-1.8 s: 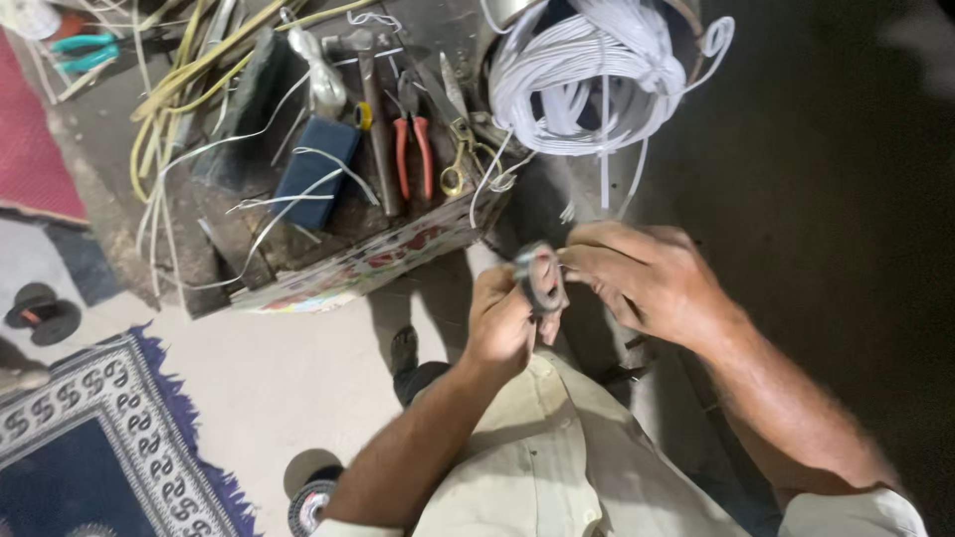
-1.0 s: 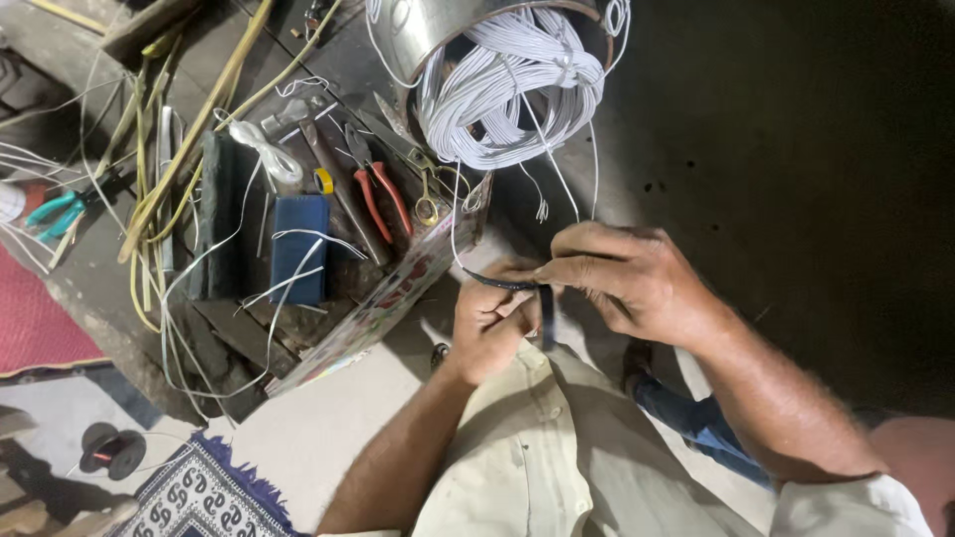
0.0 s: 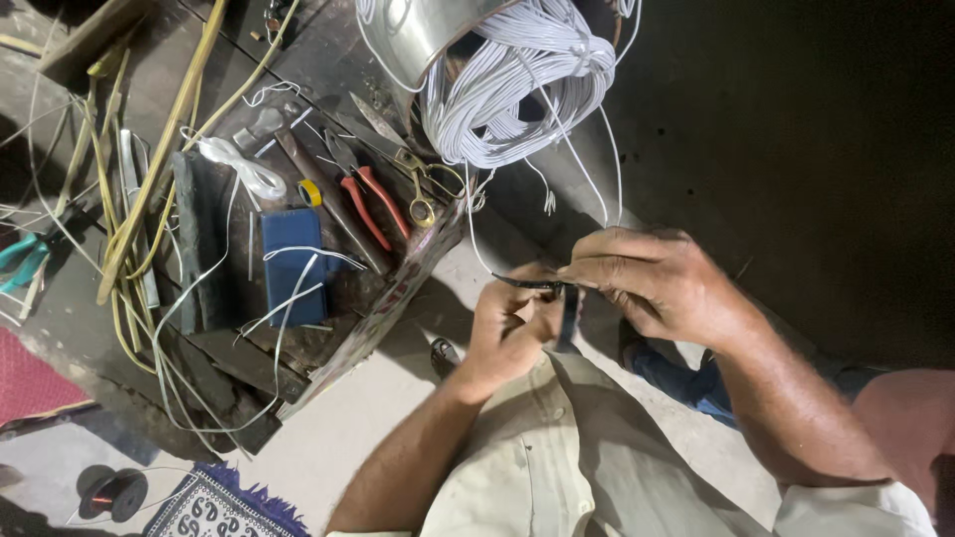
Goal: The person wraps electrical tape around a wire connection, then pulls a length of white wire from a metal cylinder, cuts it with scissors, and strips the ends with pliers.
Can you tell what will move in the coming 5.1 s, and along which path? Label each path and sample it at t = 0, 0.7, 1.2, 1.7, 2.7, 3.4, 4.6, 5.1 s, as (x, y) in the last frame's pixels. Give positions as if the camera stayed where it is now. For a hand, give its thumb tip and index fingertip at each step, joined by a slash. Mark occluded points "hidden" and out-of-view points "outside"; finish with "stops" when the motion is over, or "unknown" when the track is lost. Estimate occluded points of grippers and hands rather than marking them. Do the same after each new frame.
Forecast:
black electrical tape roll: (567, 315) (557, 301) (534, 262) (557, 319) (543, 308) (541, 293) (529, 318) (512, 250)
white wire with taped splice: (543, 283) (543, 278) (568, 281) (534, 285) (543, 280) (528, 283) (521, 283) (501, 283)
left hand: (564, 305)/(572, 309) (546, 274)/(556, 253) (518, 267)/(541, 243) (551, 304)/(549, 299) (539, 297)/(543, 284) (527, 289)/(556, 260) (517, 303)/(534, 293) (499, 296)/(495, 226)
right hand: (605, 289)/(573, 270) (577, 276)/(576, 258) (571, 277)/(578, 257) (587, 296)/(557, 274) (581, 286)/(562, 273) (548, 274)/(561, 270) (554, 297)/(542, 278) (515, 278)/(535, 282)

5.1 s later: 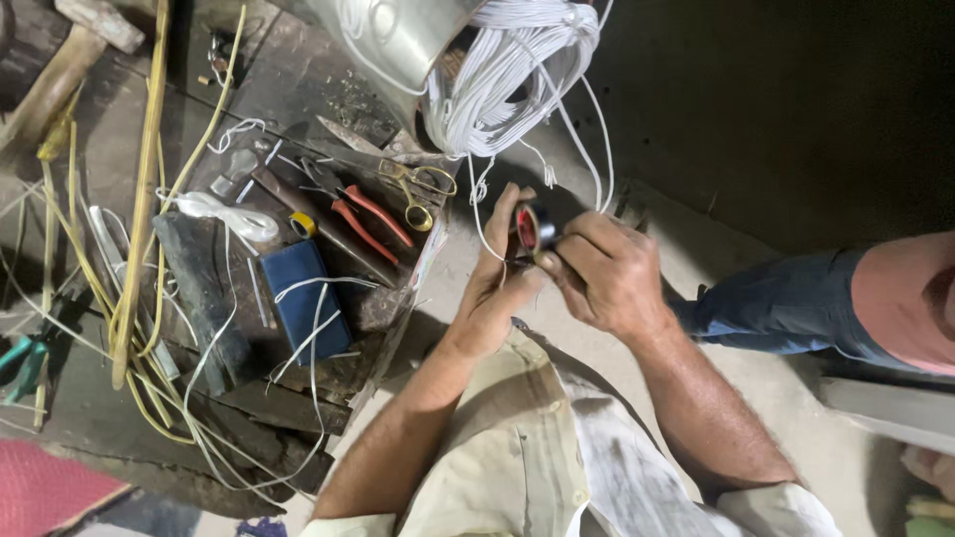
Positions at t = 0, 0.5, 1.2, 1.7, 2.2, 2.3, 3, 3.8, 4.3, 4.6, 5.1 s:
black electrical tape roll: (531, 228) (534, 299) (521, 242) (537, 295) (523, 229) (519, 232) (504, 291) (521, 300) (503, 249) (517, 240) (514, 297)
white wire with taped splice: (528, 263) (529, 262) (526, 260) (529, 261) (516, 261) (516, 262) (529, 268) (518, 267) (525, 256) (507, 258) (517, 264)
left hand: (529, 275)/(509, 210) (533, 280)/(536, 290) (516, 287)/(519, 206) (537, 284)/(536, 286) (503, 263)/(500, 200) (506, 277)/(520, 204) (492, 279)/(517, 287) (494, 283)/(522, 266) (501, 254)/(526, 239) (495, 282)/(532, 199) (517, 287)/(522, 279)
right hand: (541, 255)/(561, 253) (560, 272)/(544, 255) (537, 246)/(567, 261) (559, 268)/(549, 251) (521, 265)/(546, 258) (523, 257)/(553, 259) (544, 278)/(536, 261) (536, 277)/(536, 260) (517, 270)/(536, 256) (526, 256)/(539, 250) (538, 273)/(536, 254)

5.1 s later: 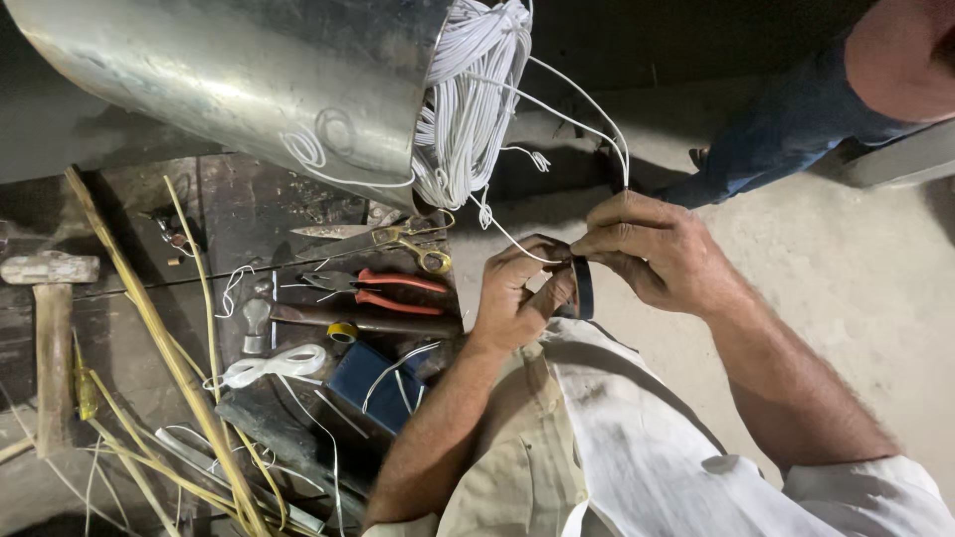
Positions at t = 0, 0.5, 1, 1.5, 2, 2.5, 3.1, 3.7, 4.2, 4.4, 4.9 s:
black electrical tape roll: (577, 288) (547, 259) (578, 269) (543, 274) (553, 240) (548, 289) (560, 250) (551, 265) (559, 281) (563, 284) (536, 255)
left hand: (573, 277)/(574, 268) (550, 265)/(569, 264) (568, 264)/(574, 231) (549, 271)/(555, 285) (546, 277)/(544, 195) (549, 278)/(556, 284) (546, 264)/(566, 219) (532, 247)/(556, 295) (544, 265)/(557, 223) (548, 275)/(555, 255) (527, 256)/(538, 273)
right hand: (589, 256)/(579, 242) (576, 266)/(588, 241) (576, 244)/(587, 230) (582, 274)/(582, 253) (566, 245)/(576, 238) (578, 264)/(575, 255) (560, 251)/(579, 246) (562, 283)/(573, 254) (568, 259)/(579, 246) (578, 256)/(575, 243) (562, 276)/(577, 249)

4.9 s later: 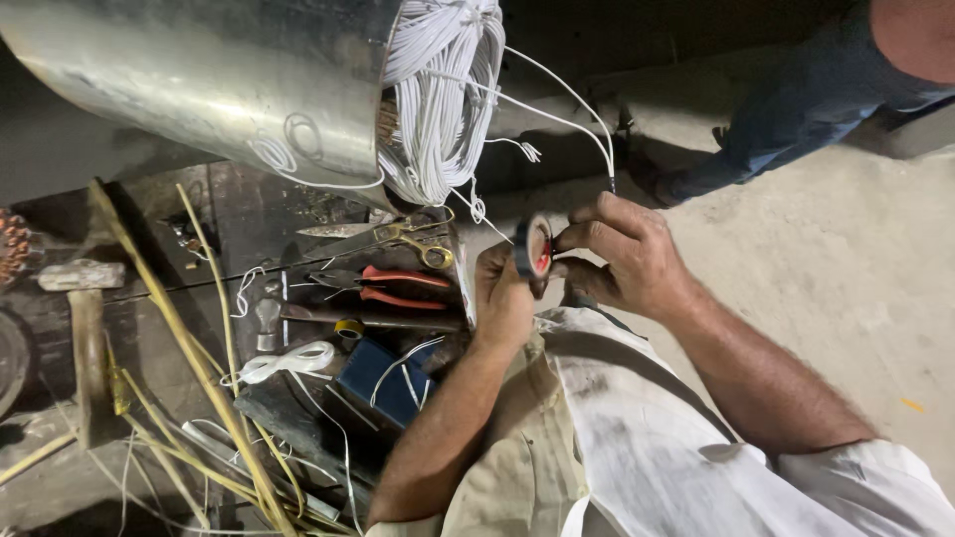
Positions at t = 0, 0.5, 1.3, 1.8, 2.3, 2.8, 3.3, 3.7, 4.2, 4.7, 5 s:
black electrical tape roll: (534, 248) (543, 263) (530, 226) (544, 217) (547, 235) (565, 258) (546, 183) (584, 226) (586, 244) (570, 198) (593, 232)
white wire with taped splice: (558, 254) (553, 237) (572, 222) (577, 218) (572, 215) (571, 211) (573, 207) (584, 195) (587, 196) (597, 187) (590, 191)
left hand: (524, 249)/(537, 266) (574, 309)/(552, 287) (547, 262)/(508, 231) (538, 258)/(512, 225) (542, 244)/(497, 204) (522, 261)/(543, 217) (531, 244)/(525, 243) (548, 230)/(539, 227) (536, 250)/(545, 212) (561, 238)/(546, 237) (561, 234)/(555, 214)
right hand: (555, 269)/(568, 241) (550, 240)/(563, 225) (586, 232)/(576, 180) (564, 237)/(534, 190) (551, 235)/(531, 218) (558, 235)/(543, 238) (547, 212)/(574, 157) (581, 220)/(563, 203) (615, 227)/(582, 237) (551, 190)/(545, 192) (589, 217)/(571, 210)

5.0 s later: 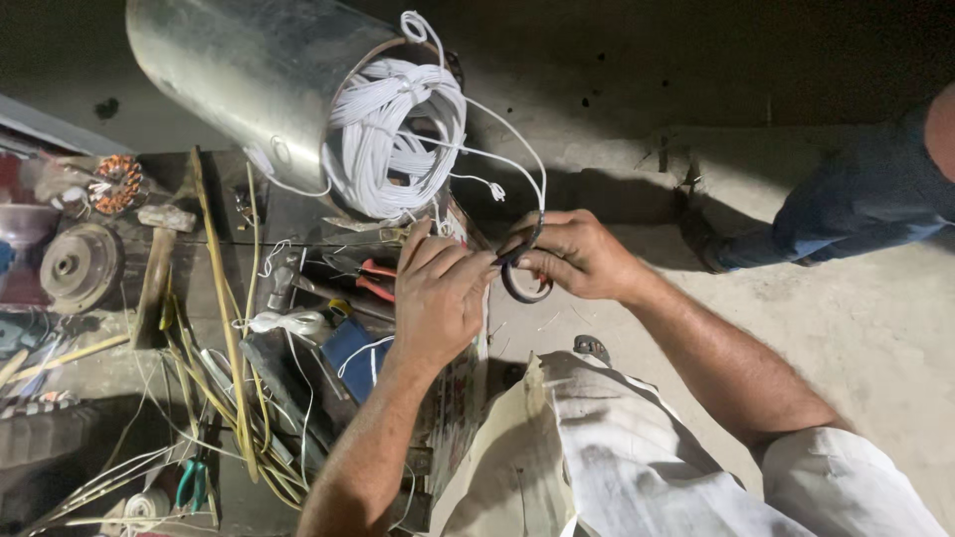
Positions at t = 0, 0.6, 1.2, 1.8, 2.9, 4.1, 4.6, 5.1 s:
black electrical tape roll: (527, 279) (492, 240) (521, 256) (536, 269) (546, 262) (506, 217) (573, 245) (520, 233)
left hand: (492, 274)/(490, 256) (508, 262)/(490, 256) (511, 265)/(496, 260) (507, 284)/(497, 261) (519, 283)/(510, 266) (540, 255)/(523, 261) (525, 270)/(516, 236) (534, 256)/(520, 255)
right hand: (523, 265)/(514, 255) (501, 230)/(515, 209) (524, 253)/(497, 233) (571, 281)/(541, 276) (571, 270)/(542, 257) (526, 225)/(511, 198) (558, 223)/(552, 241) (508, 227)/(497, 234)

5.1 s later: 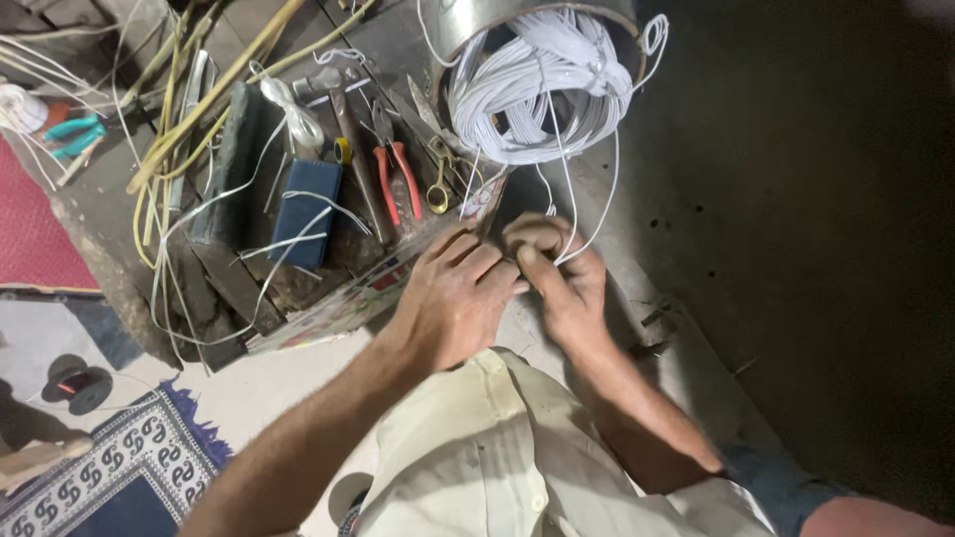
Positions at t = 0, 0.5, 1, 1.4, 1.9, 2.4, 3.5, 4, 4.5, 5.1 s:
black electrical tape roll: (530, 264) (551, 310) (536, 273) (547, 304) (541, 274) (551, 265) (525, 241) (558, 295) (640, 352) hidden
white wire with taped splice: (536, 272) (537, 276) (549, 266) (539, 276) (548, 263) (538, 265) (546, 264) (545, 273) (563, 275) (547, 268)
left hand: (518, 291)/(510, 278) (502, 303)/(518, 263) (518, 295)/(523, 272) (507, 301)/(528, 264) (536, 292)/(527, 278) (525, 289)/(518, 268) (529, 293)/(519, 273) (537, 287)/(554, 231) (553, 296)/(551, 279) (557, 281)/(535, 272)
right hand: (526, 250)/(514, 245) (584, 314)/(549, 306) (545, 267)/(523, 263) (598, 309)/(554, 298) (558, 266)/(527, 254) (600, 285)/(565, 273) (543, 246)/(545, 201) (561, 280)/(536, 266) (640, 325)/(625, 325) (573, 260)/(565, 244)

